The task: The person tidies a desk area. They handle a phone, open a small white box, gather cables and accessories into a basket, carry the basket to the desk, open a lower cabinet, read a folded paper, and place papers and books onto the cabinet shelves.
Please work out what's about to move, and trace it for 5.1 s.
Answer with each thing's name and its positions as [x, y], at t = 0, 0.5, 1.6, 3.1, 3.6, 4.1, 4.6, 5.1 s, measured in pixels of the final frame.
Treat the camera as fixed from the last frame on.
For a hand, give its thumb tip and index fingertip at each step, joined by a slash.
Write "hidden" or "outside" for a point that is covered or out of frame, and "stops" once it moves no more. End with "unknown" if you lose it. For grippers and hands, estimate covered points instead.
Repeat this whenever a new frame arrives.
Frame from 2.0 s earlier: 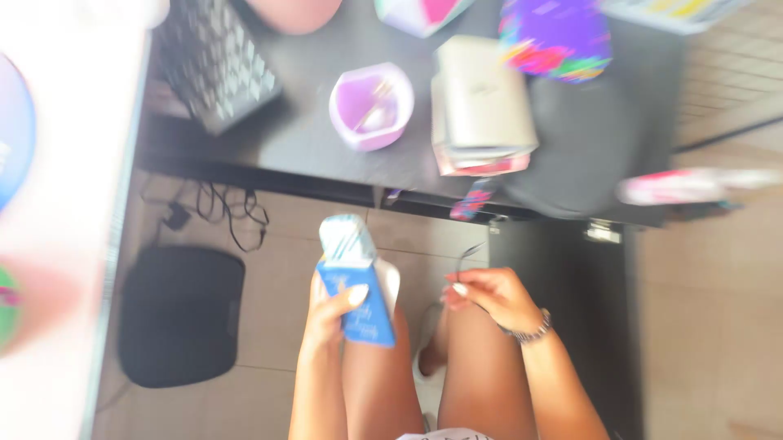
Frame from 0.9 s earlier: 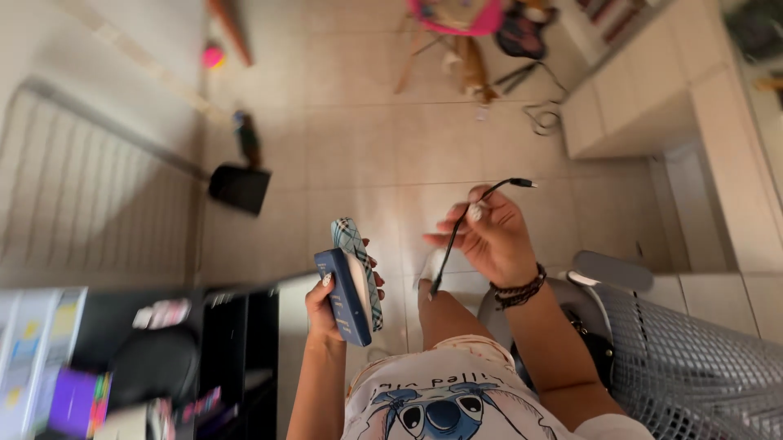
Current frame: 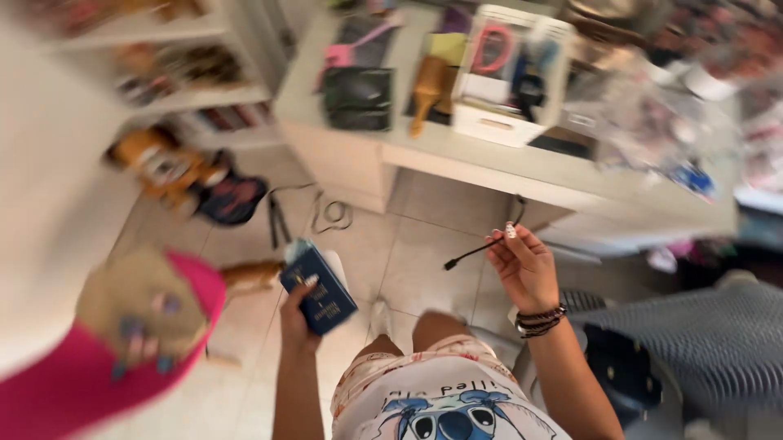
blue passport and plaid pouch bundle: [317, 287] [396, 41] [387, 83] stops
short black USB cable: [499, 240] [553, 122] [625, 61] hidden hidden hidden hidden hidden
small white box (outer lid): [486, 89] [486, 89] [486, 82] [512, 109] [518, 120] [514, 137] [516, 140] [544, 94]
left hand: [312, 283]/[319, 273] [407, 28]/[395, 22] [478, 43]/[480, 22] [488, 74]/[522, 90] [488, 101]/[517, 117] [501, 91]/[527, 105] [498, 87]/[520, 97] [508, 51]/[527, 46]
right hand: [512, 235]/[509, 231] [563, 121]/[560, 113] [621, 61]/[628, 54] [519, 68]/[535, 14] [522, 78]/[545, 20] [519, 100]/[536, 45] [524, 114]/[542, 66] [539, 80]/[571, 36]

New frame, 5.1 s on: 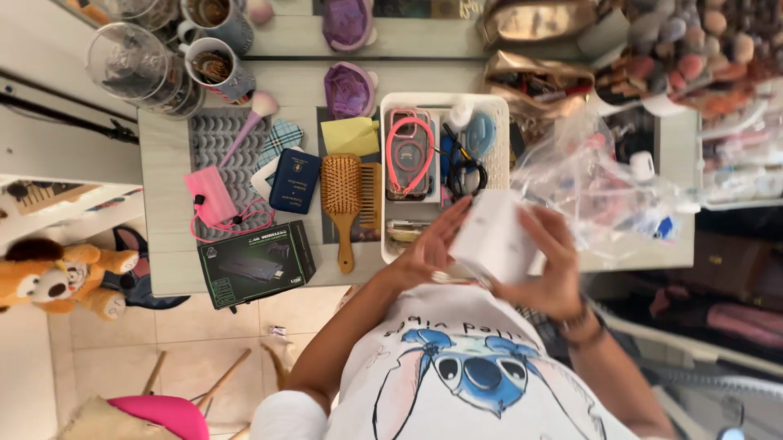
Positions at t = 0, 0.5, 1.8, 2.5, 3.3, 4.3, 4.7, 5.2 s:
small white box (outer lid): [494, 238] [489, 239] [463, 259] [450, 290] [493, 225] [496, 229] [488, 229] [494, 219]
left hand: [444, 268]/[464, 201] [465, 269]/[467, 201] [431, 230]/[473, 239] [434, 271]/[473, 260] [467, 247]/[455, 176] [462, 229]/[463, 191] [451, 230]/[468, 190] [456, 227]/[460, 181]
right hand: [491, 286]/[523, 213] [496, 255]/[496, 201] [469, 308]/[481, 215] [461, 331]/[459, 249] [501, 244]/[495, 187] [506, 231]/[489, 193] [496, 237]/[487, 188] [499, 230]/[493, 179]

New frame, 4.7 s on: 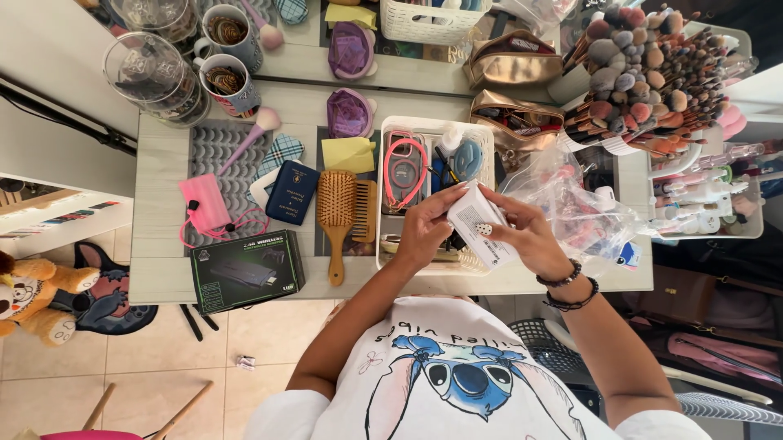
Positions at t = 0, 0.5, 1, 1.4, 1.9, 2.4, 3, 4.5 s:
small white box (outer lid): [482, 227] [487, 218] [483, 221] [479, 223] [478, 225] [479, 221] [480, 222] [466, 225]
right hand: [489, 234]/[480, 191] [492, 227]/[485, 182] [487, 229]/[480, 185] [484, 239]/[478, 190] [486, 237]/[478, 190] [489, 232]/[487, 184] [487, 228]/[487, 187] [470, 235]/[477, 191]

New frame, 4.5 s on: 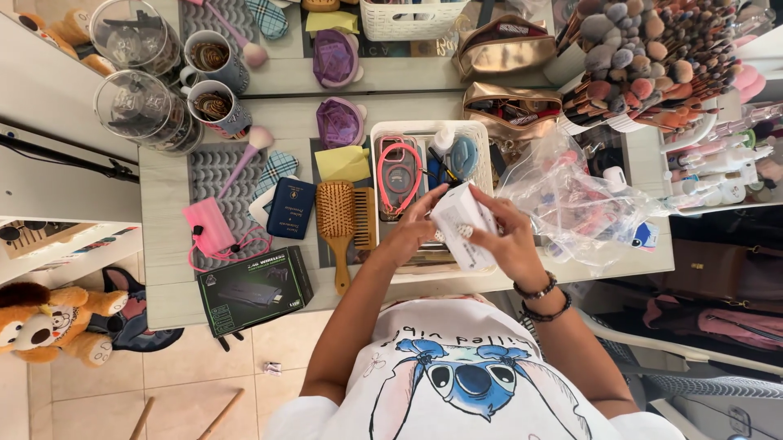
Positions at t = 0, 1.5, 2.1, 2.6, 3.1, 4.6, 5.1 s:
short black USB cable: hidden hidden hidden [444, 214] [502, 200] [425, 208] hidden
small white box (outer lid): [465, 226] [547, 222] [518, 248] [517, 242] [517, 242] [506, 247] [457, 227]
white box tray with coiled cables: hidden [447, 236] [369, 196] [389, 213] [412, 210] [421, 209] [420, 226]
left hand: [433, 229]/[447, 189] [400, 239]/[451, 197] [348, 195]/[351, 166] [370, 204]/[360, 181] [394, 245]/[367, 173] [413, 208]/[398, 174] [425, 222]/[426, 190]
right hand: [469, 237]/[473, 191] [583, 237]/[562, 178] [504, 265]/[531, 227] [441, 198]/[444, 184] [519, 184]/[521, 164] [492, 273]/[511, 216] [461, 267]/[463, 186]

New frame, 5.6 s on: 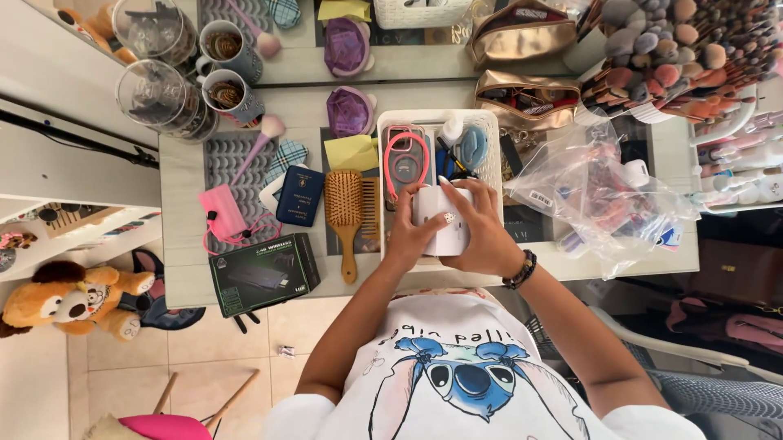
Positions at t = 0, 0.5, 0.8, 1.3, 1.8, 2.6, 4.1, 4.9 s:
small white box (outer lid): [442, 220] [505, 276] [455, 217] [415, 224] [414, 226] stops
wooden hairbrush and comb: [347, 213] [347, 213] [347, 213] [347, 213] [347, 213] [341, 198] [372, 350] [323, 323]
pale wooden upper drawer: hidden hidden hidden hidden hidden hidden [276, 285] [292, 300]
left hand: [446, 220]/[426, 186] [483, 306]/[490, 245] [421, 275]/[405, 223] [403, 259]/[402, 240] [404, 271]/[409, 241] [375, 223]/[317, 198] [266, 359]/[252, 337] [250, 318]/[243, 302]
right hand: [444, 257]/[442, 184] [514, 288]/[505, 238] [470, 233]/[470, 198] [425, 239]/[417, 207] [424, 238]/[415, 213] [411, 246]/[416, 209] [372, 366]/[370, 344] [315, 340]/[325, 318]

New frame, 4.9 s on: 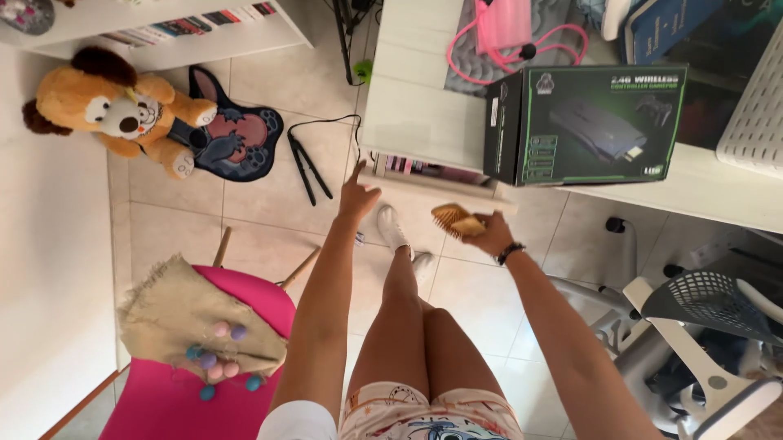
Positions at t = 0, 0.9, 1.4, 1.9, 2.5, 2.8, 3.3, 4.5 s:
wooden hairbrush and comb: [459, 221] [461, 201] [459, 200] [453, 272] [419, 181] [419, 181] hidden hidden
white plastic basket of accessories: [756, 116] [756, 116] [756, 116] [756, 116] [756, 116] [756, 116] [756, 116] [701, 257]
pale wooden upper drawer: [438, 183] [419, 170] hidden hidden hidden hidden hidden hidden
left hand: [376, 192]/[366, 170] [374, 163]/[371, 157] [386, 162]/[382, 154] [371, 236]/[357, 222] [382, 255]/[381, 244] [386, 243]/[392, 226] [460, 183]/[460, 191] outside
right hand: [460, 241]/[471, 217] [465, 221]/[473, 201] [457, 212]/[468, 192] [454, 283]/[454, 267] [438, 186]/[447, 177] [486, 268]/[483, 253] [577, 347]/[558, 333] [777, 431]/[774, 404]

